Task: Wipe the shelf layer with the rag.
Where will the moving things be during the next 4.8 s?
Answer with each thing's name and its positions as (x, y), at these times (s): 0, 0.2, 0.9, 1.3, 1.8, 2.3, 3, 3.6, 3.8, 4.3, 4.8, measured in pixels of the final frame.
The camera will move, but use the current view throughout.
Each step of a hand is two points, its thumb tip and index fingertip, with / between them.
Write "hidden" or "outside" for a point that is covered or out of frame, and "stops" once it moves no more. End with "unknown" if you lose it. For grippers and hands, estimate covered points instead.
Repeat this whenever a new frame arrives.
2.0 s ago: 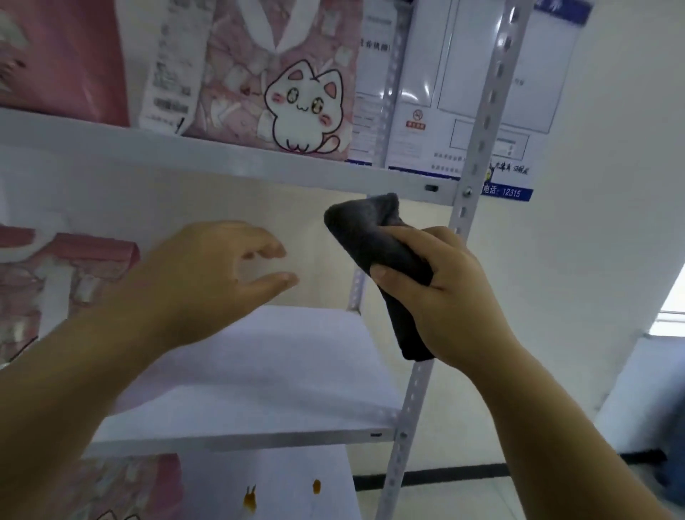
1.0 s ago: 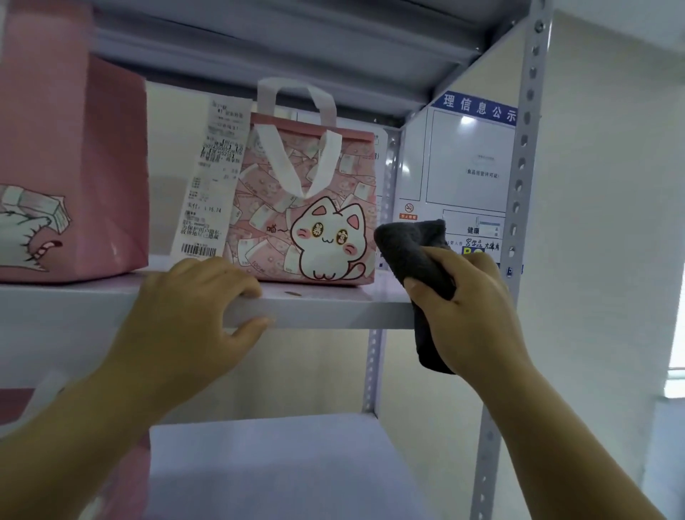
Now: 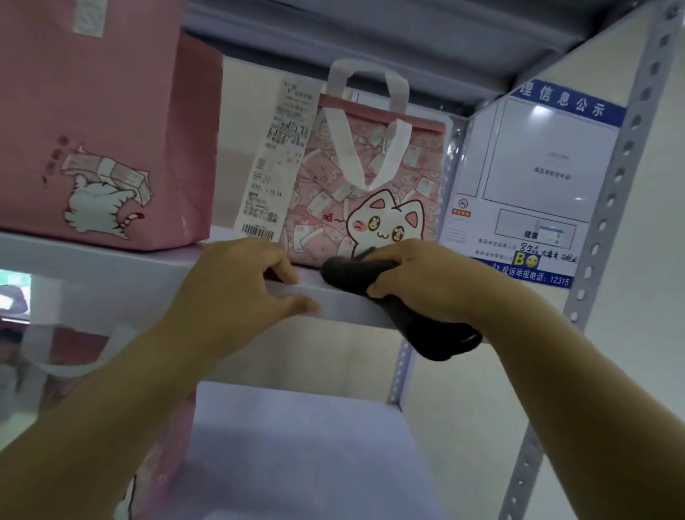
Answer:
dark grey rag: (394, 298) (406, 302) (501, 293) (524, 318) (506, 309) (502, 309) (542, 300) (487, 315) (426, 367) outside outside
left hand: (323, 309)/(296, 281) (325, 307)/(295, 281) (375, 287)/(354, 282) (407, 292)/(393, 278) (406, 296)/(371, 276) (404, 297)/(360, 285) (404, 300)/(372, 269) (294, 327)/(273, 294) (272, 395)/(257, 366) outside outside
right hand: (366, 284)/(350, 274) (372, 283)/(365, 282) (476, 259)/(462, 244) (494, 279)/(493, 279) (475, 287)/(495, 295) (474, 282)/(486, 286) (528, 260)/(516, 262) (478, 305)/(478, 264) (413, 363)/(419, 313) outside outside

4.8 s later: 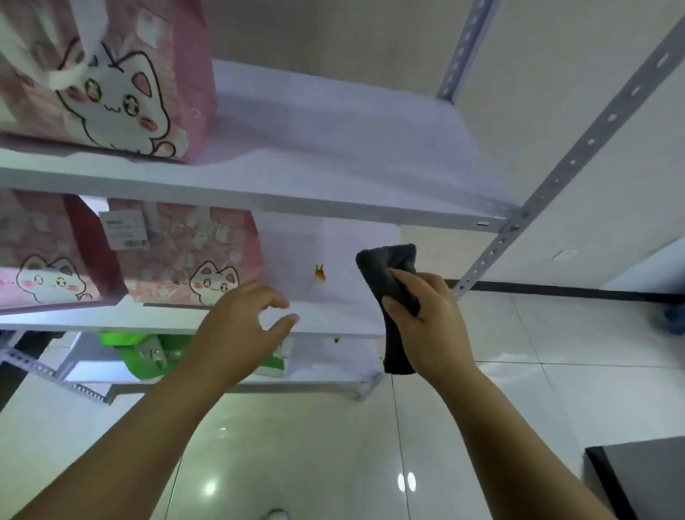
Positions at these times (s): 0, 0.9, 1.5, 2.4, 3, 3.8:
dark grey rag: (394, 296) (380, 318) (300, 307) (384, 291) (368, 279) (345, 270)
left hand: (295, 314)/(288, 305) (295, 328)/(279, 306) (280, 320)/(287, 317) (303, 312)/(283, 309) stops
right hand: (389, 296)/(389, 267) (379, 313)/(387, 305) (295, 310)/(298, 295) (378, 287)/(390, 284) (363, 277)/(370, 268) (343, 266)/(348, 255)

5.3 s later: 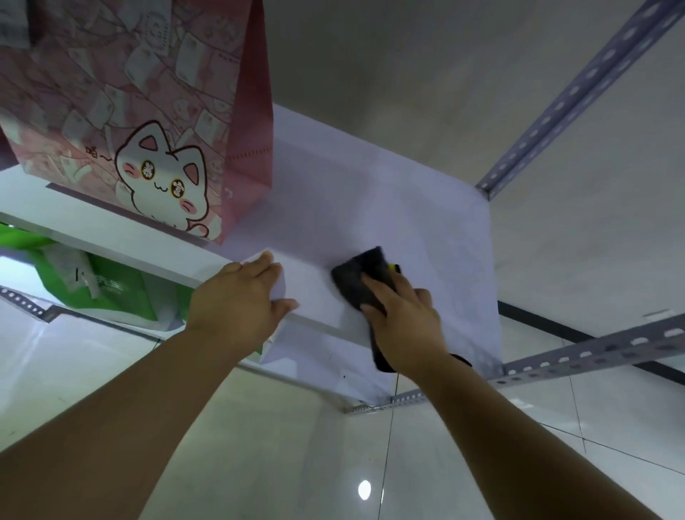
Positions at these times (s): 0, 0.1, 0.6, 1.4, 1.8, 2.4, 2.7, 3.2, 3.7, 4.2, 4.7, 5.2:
dark grey rag: (369, 295) (411, 297) (361, 345) (356, 464) (349, 441) (336, 380) (327, 373) (358, 324) (353, 323) (358, 340) (329, 367) (322, 425)
left hand: (301, 292)/(284, 254) (297, 293)/(283, 257) (272, 347)/(267, 309) (257, 475)/(252, 450) (281, 445)/(278, 427) (294, 382)/(292, 363) (295, 373)/(289, 365) (298, 369)/(291, 364) (298, 370)/(291, 369) (295, 371)/(293, 367) (292, 374)/(290, 367) (248, 433)/(244, 423)
right hand: (368, 300)/(363, 269) (408, 297)/(407, 269) (365, 350)/(357, 316) (356, 463)/(351, 431) (349, 440)/(347, 419) (334, 382)/(339, 362) (327, 374)/(328, 357) (358, 324)/(364, 313) (353, 323)/(357, 309) (356, 340)/(359, 325) (330, 367)/(328, 352) (319, 414)/(313, 396)

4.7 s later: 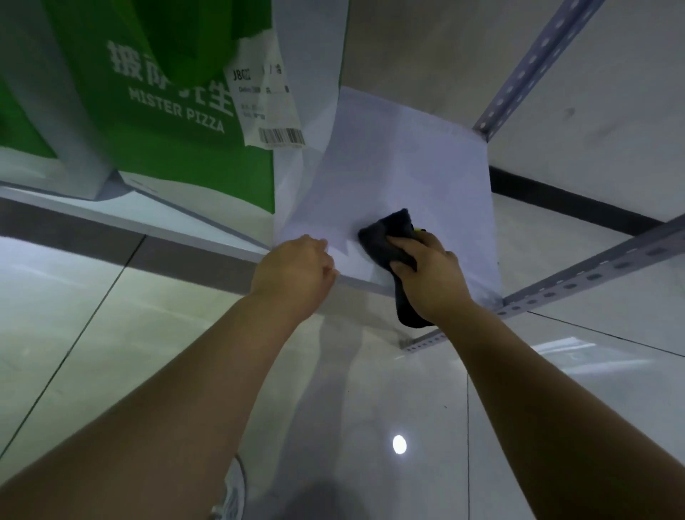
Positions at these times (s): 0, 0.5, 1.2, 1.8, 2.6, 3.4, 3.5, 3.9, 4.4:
dark grey rag: (394, 255) (436, 313) hidden hidden outside outside outside outside outside
left hand: (333, 263)/(327, 257) (252, 316)/(242, 302) unknown
right hand: (397, 255)/(388, 232) (430, 286)/(402, 257) unknown

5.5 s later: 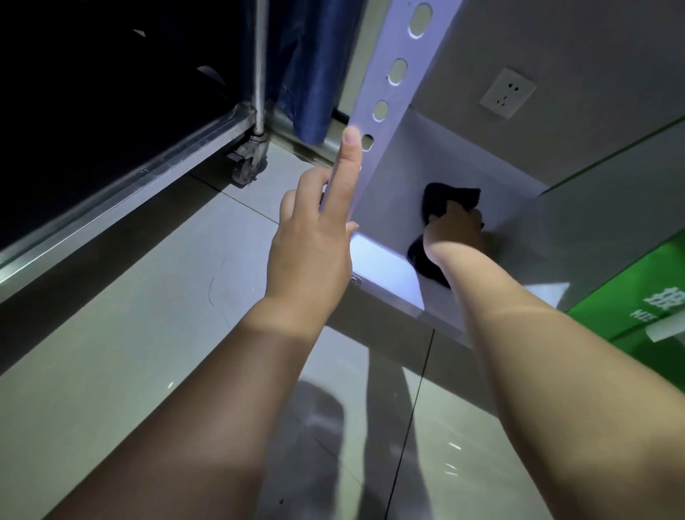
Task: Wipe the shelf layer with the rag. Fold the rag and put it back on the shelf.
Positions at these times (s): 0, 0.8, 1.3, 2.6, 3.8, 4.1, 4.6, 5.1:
dark grey rag: (440, 222) (399, 281) (477, 484) hidden hidden hidden hidden hidden
left hand: (351, 225)/(349, 132) (336, 237)/(346, 126) (314, 393)/(349, 289) unknown
right hand: (437, 217)/(451, 202) (399, 275)/(397, 245) (473, 479)/(465, 481) unknown

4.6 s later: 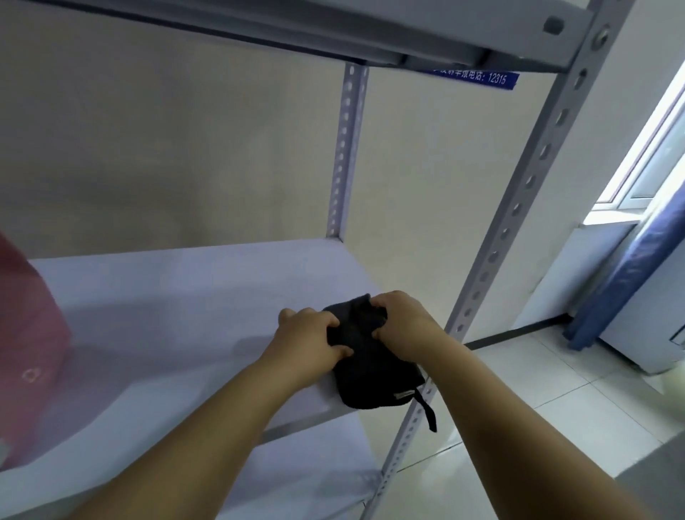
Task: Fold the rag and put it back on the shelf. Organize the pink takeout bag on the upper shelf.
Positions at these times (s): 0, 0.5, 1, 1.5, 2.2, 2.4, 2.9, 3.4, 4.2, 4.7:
dark grey rag: (369, 359) (380, 351) (376, 345) (376, 345) (376, 345) (376, 345) (376, 345) (376, 345) (376, 345) hidden
pink cat takeout bag with long receipt: outside outside outside outside outside outside outside hidden hidden (237, 382)
left hand: (350, 342)/(338, 323) (341, 319)/(333, 306) (235, 309)/(222, 290) unknown
right hand: (382, 326)/(371, 318) (361, 290)/(359, 274) (293, 277)/(283, 257) unknown

